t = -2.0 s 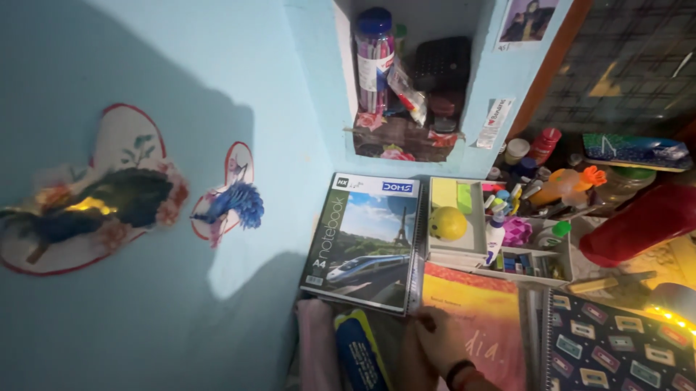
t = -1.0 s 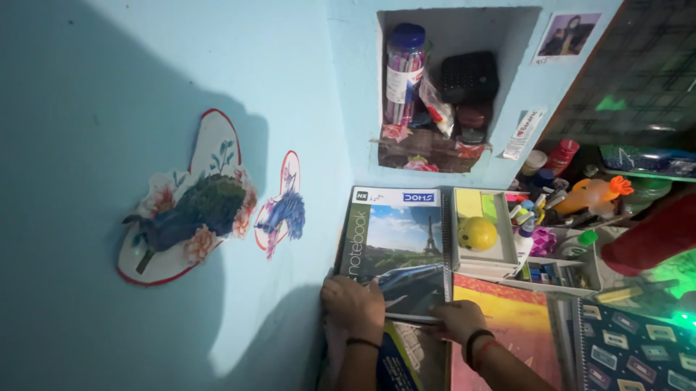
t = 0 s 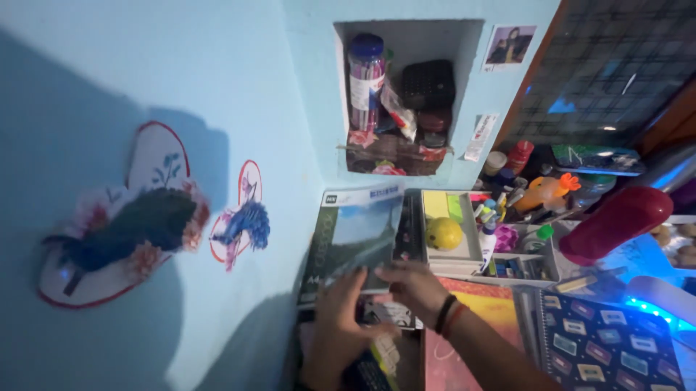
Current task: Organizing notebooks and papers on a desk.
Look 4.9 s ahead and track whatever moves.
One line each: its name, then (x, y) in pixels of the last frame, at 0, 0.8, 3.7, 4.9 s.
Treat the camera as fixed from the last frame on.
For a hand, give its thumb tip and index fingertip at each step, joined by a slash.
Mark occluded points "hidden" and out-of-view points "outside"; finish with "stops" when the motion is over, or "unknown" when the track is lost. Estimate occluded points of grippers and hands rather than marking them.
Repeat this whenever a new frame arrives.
DOMS notebook with train and Eiffel Tower cover: (355, 243) (353, 221) (643, 376) outside
black spiral notebook with colorful pattern: (400, 272) (389, 253) (552, 326) outside
cassette-pattern spiral notebook: (609, 345) (609, 345) hidden outside
left hand: (390, 319)/(360, 273) (342, 291)/(332, 260) outside/(574, 382) (693, 384)/(667, 331)
right hand: (386, 273)/(385, 273) (409, 301)/(409, 303) outside outside

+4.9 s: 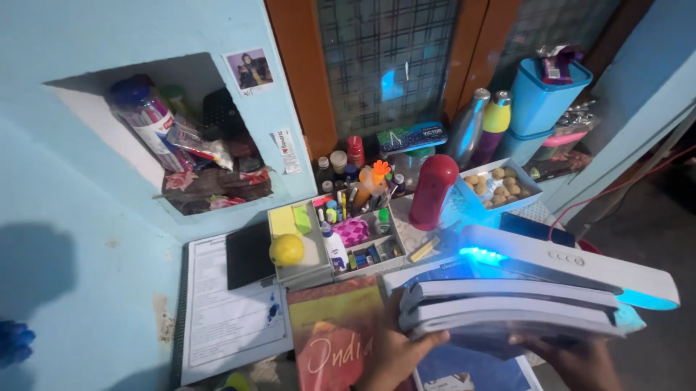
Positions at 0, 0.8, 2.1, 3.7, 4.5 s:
DOMS notebook with train and Eiffel Tower cover: (509, 331) (499, 308) hidden (388, 306) (388, 306)
black spiral notebook with colorful pattern: (509, 310) (494, 285) hidden hidden hidden
cassette-pattern spiral notebook: (506, 291) (493, 270) hidden hidden hidden
stack of printed papers: (235, 306) (235, 306) (235, 306) (232, 289) (225, 296)
left hand: (448, 335)/(427, 295) (447, 328)/(417, 281) (213, 355)/(214, 356) (196, 333)/(187, 328) (169, 326)/(188, 330)
right hand: (517, 339)/(531, 302) (476, 327)/(482, 309) unknown

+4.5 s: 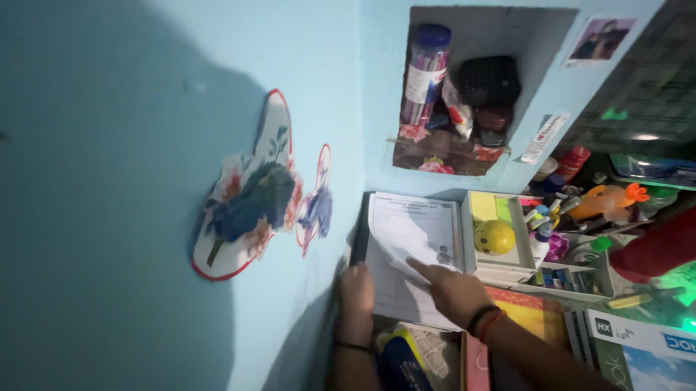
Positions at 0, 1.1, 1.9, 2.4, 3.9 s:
stack of printed papers: (414, 258) (415, 240) (427, 240) (424, 240) (426, 251)
left hand: (364, 263)/(370, 274) (354, 277)/(372, 274) (395, 281)/(398, 277) (384, 296)/(371, 299) (399, 262)/(404, 259)
right hand: (429, 287)/(411, 257) (427, 296)/(421, 280) (436, 296)/(440, 266) (435, 294)/(433, 269) (430, 322)/(427, 285)

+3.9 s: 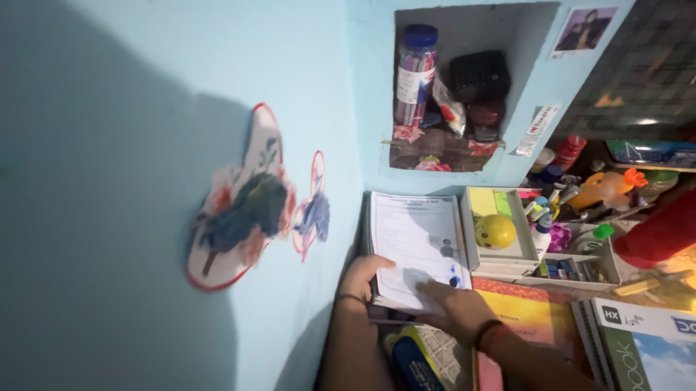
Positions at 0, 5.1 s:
stack of printed papers: (418, 250) outside
left hand: (391, 262)/(396, 259) (641, 352)/(619, 323)

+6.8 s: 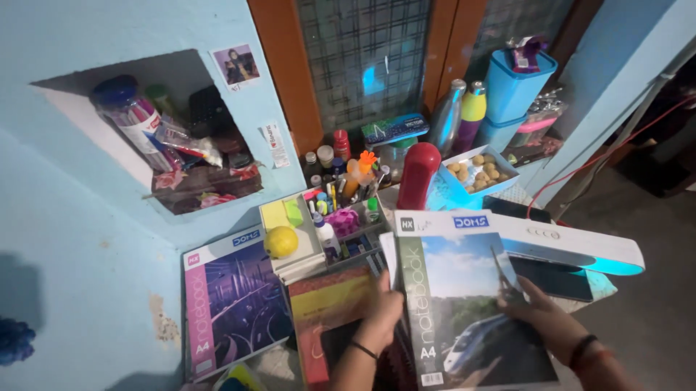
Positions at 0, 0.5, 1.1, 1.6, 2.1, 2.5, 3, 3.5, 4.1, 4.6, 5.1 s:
stack of printed papers: (391, 266) (314, 294) (243, 361) outside outside outside outside outside outside outside (294, 378)
pink and purple DOMS notebook: (237, 304) (237, 304) (237, 304) (237, 304) (227, 299) (228, 295) (174, 314) (187, 315) (472, 302) (460, 310) (466, 303)
left hand: (403, 288)/(405, 266) (296, 267)/(291, 253) (261, 289)/(258, 273) (230, 324)/(232, 311) (214, 337)/(196, 342) (209, 334)/(189, 337) (160, 337)/(156, 334) outside/(131, 388) (443, 338)/(435, 331) (414, 334)/(405, 360) (299, 358)/(278, 361)
right hand: (504, 303)/(505, 283) (503, 296)/(503, 280) (375, 274)/(380, 246) (335, 333)/(334, 299) (367, 344)/(377, 327) (374, 348)/(397, 329) (370, 358)/(393, 339) (364, 314)/(356, 309) (495, 292)/(486, 274) (471, 296)/(482, 272) (353, 356)/(371, 314)

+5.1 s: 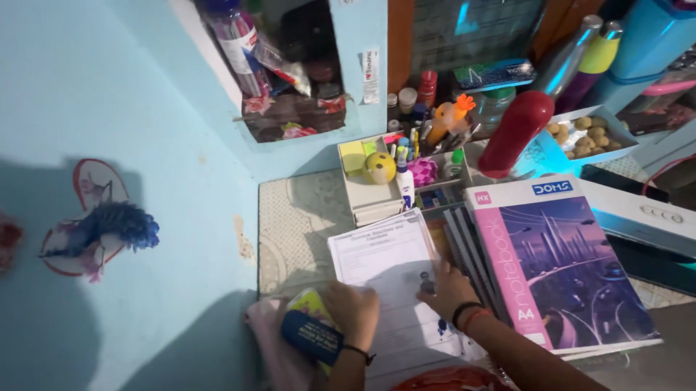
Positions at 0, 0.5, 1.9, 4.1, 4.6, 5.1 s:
stack of printed papers: (397, 293) (393, 284) outside (679, 207) (624, 265) (633, 243)
left hand: (366, 288)/(346, 287) (367, 284)/(363, 280) (539, 252)/(521, 249) (564, 264)/(538, 275) (574, 269)/(539, 280) (566, 251)/(536, 250)
right hand: (419, 295)/(440, 260) (432, 281)/(449, 264) (600, 249)/(575, 260) unknown

